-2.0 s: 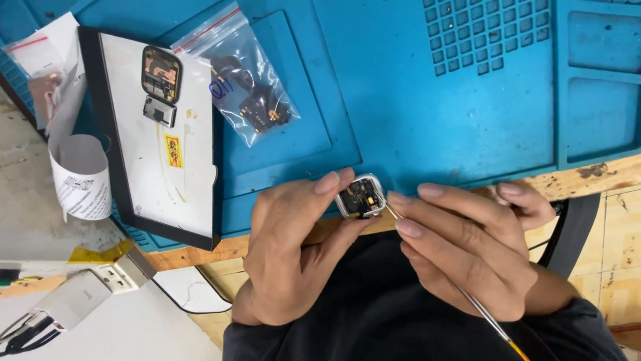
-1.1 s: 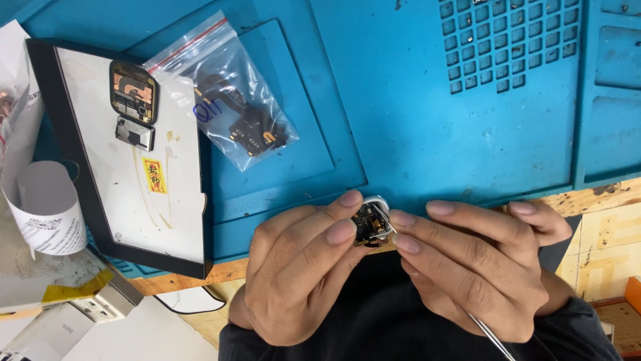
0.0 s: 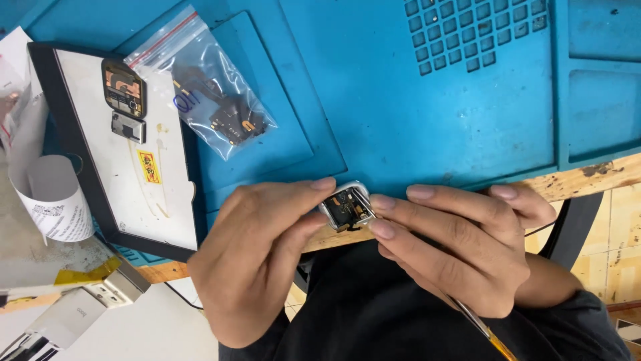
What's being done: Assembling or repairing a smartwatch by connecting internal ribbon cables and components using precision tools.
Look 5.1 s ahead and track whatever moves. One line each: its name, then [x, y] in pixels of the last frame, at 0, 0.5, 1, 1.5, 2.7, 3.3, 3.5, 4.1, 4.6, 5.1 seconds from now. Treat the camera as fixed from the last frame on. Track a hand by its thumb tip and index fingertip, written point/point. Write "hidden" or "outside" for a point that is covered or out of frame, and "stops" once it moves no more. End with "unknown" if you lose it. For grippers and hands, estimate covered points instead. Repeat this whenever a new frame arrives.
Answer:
metal tweezers with orange-taped end: [441, 287] [458, 286] [454, 282] [453, 282] [515, 334] outside outside outside outside outside
tiny flex cable component: hidden hidden hidden hidden [323, 192] [421, 35] [416, 27] [418, 31] [399, 32] [399, 32]
left hand: [328, 217]/[321, 190] [361, 196]/[366, 185] [355, 196]/[360, 188] [357, 201]/[359, 194] [344, 217]/[349, 213] [497, 95]/[504, 99] [484, 85]/[498, 86] [479, 83]/[484, 83] [431, 162]/[448, 119] [373, 239]/[295, 223]
right hand: [389, 242]/[374, 226] [406, 241]/[387, 226] [406, 240]/[388, 227] [406, 242]/[391, 227] [439, 278]/[438, 261] outside/[531, 354] [524, 347]/[542, 346] [515, 344]/[519, 331] [522, 345]/[520, 321] [480, 347]/[481, 308]

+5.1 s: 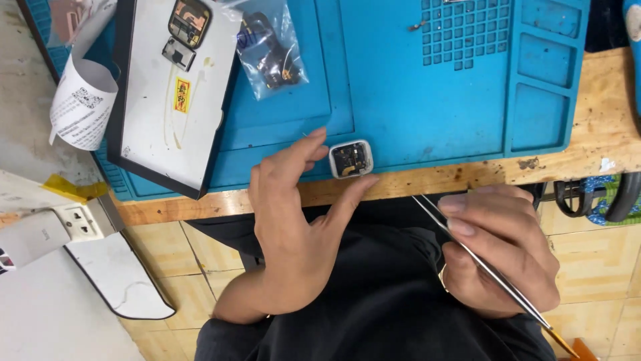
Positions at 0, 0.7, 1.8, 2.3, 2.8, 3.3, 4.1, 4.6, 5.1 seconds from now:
open silver smartwatch case: [351, 159] [351, 159] [354, 141] [356, 141] [361, 144] [362, 147] [352, 141] stops
metal tweezers with orange-taped end: [495, 276] [423, 220] [408, 200] [415, 196] [428, 189] [432, 188] [396, 207] [379, 194] [378, 200]
left hand: [373, 176]/[322, 137] [344, 157]/[334, 154] [343, 133]/[336, 144] [363, 145]/[322, 134] [373, 158]/[335, 122] [377, 147]/[357, 120] [331, 141]/[316, 139] [318, 138]/[311, 141] [328, 141]/[313, 142]
right hand: [452, 249]/[455, 225] [391, 196]/[401, 189] [382, 173]/[394, 165] [387, 169]/[395, 162] [393, 169]/[400, 154] [397, 169]/[404, 153] [372, 183]/[390, 176] [355, 168]/[375, 161] [359, 168]/[369, 166]

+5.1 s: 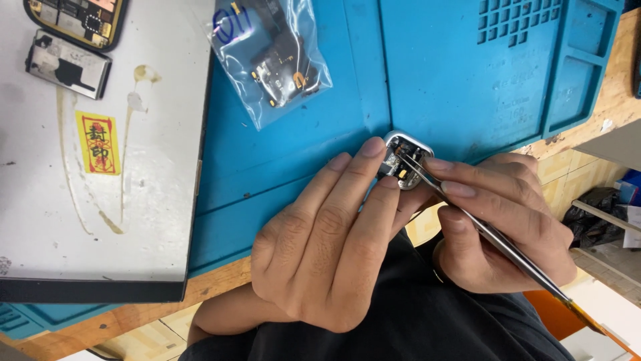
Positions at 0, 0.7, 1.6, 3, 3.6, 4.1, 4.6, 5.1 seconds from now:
open silver smartwatch case: [406, 160] [399, 154] [425, 153] [400, 142] [405, 140] [404, 138] [407, 143] [424, 148]
metal tweezers with orange-taped end: [504, 247] [513, 231] [527, 238] [519, 209] [524, 214] [522, 213] [527, 215] [611, 182]
left hand: [432, 184]/[389, 183] [428, 174]/[385, 180] [453, 177]/[409, 179] [420, 173]/[398, 168] [428, 168]/[403, 168] [420, 170]/[402, 166] [432, 164]/[403, 167] [450, 169]/[412, 173]
right hand: [452, 202]/[454, 192] [468, 191]/[468, 184] [454, 200]/[462, 184] [453, 185]/[451, 172] [461, 189]/[462, 179] [461, 189]/[463, 179] [458, 191]/[463, 178] [559, 179]/[558, 158]

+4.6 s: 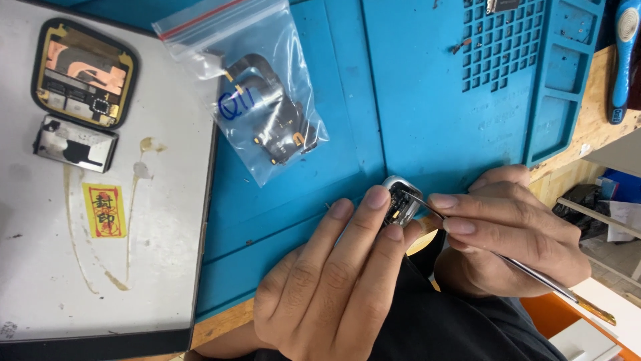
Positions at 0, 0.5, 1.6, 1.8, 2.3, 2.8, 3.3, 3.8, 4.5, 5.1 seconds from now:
metal tweezers with orange-taped end: [514, 263] [587, 236] [562, 269] [538, 262] [513, 257] [507, 251] [502, 245] [529, 259] [547, 256] [581, 274]
left hand: [425, 223]/[399, 227] [442, 220]/[407, 228] [444, 216]/[412, 222] [441, 220]/[409, 216] [430, 219]/[398, 215] [425, 219]/[395, 213] [420, 218]/[391, 212] [428, 223]/[403, 226] [435, 223]/[410, 226] [456, 233]/[423, 234]
right hand: [450, 237]/[454, 224] [542, 232]/[540, 208] [490, 250]/[492, 230] [484, 248]/[487, 232] [477, 249]/[485, 236] [477, 247]/[488, 234] [478, 242]/[489, 231] [489, 239]/[494, 234] [497, 236]/[490, 232] [512, 253]/[496, 231]

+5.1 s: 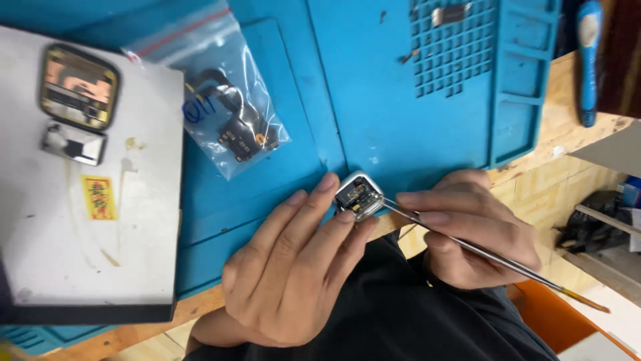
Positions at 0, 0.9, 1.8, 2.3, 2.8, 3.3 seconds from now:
open silver smartwatch case: [359, 197] [355, 229] [351, 212] stops
metal tweezers with orange-taped end: [493, 257] hidden hidden outside outside [524, 353]
clear zip bag of flex cables marked Q11: [220, 97] [220, 97] [220, 97] [220, 97] [220, 97] [302, 98]
left hand: [379, 217]/[348, 217] outside outside/[375, 337] [377, 356]/[356, 358] outside [362, 348]/outside

